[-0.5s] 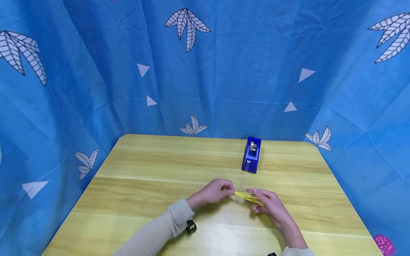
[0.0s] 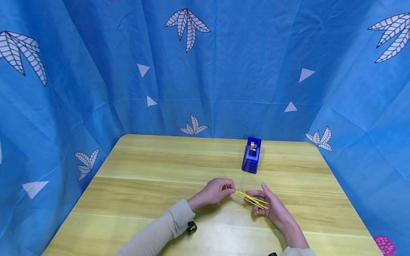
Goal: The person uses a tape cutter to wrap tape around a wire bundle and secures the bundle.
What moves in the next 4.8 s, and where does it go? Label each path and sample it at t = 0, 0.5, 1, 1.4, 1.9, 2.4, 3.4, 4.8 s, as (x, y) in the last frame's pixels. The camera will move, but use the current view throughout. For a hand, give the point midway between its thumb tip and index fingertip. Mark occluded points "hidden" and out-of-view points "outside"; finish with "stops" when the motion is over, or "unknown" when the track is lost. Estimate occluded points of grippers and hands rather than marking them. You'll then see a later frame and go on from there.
right hand: (254, 187) (246, 195) (247, 197) (248, 197) (248, 196) (247, 195) (248, 197) (252, 189)

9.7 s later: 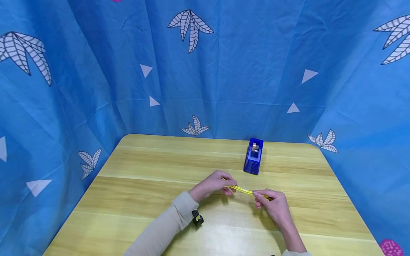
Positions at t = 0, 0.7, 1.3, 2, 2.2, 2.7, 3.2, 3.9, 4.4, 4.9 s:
right hand: (254, 192) (255, 189) (253, 191) (254, 192) (254, 191) (254, 191) (259, 186) (255, 192) stops

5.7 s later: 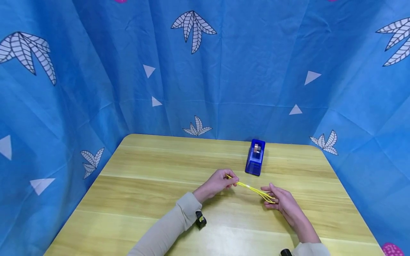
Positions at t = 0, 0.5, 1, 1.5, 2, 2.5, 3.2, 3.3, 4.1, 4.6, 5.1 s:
right hand: (266, 185) (260, 192) (261, 189) (260, 188) (262, 181) (259, 187) (257, 188) (257, 187) (258, 186) (263, 179) (258, 183)

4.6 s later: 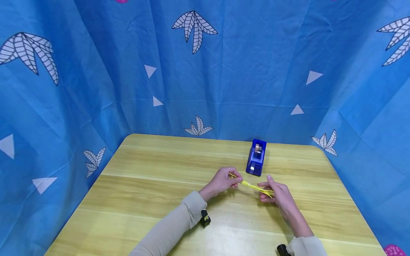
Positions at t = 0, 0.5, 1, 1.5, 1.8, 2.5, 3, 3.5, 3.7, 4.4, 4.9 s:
right hand: (264, 179) (259, 184) (256, 188) (256, 186) (257, 187) (259, 184) stops

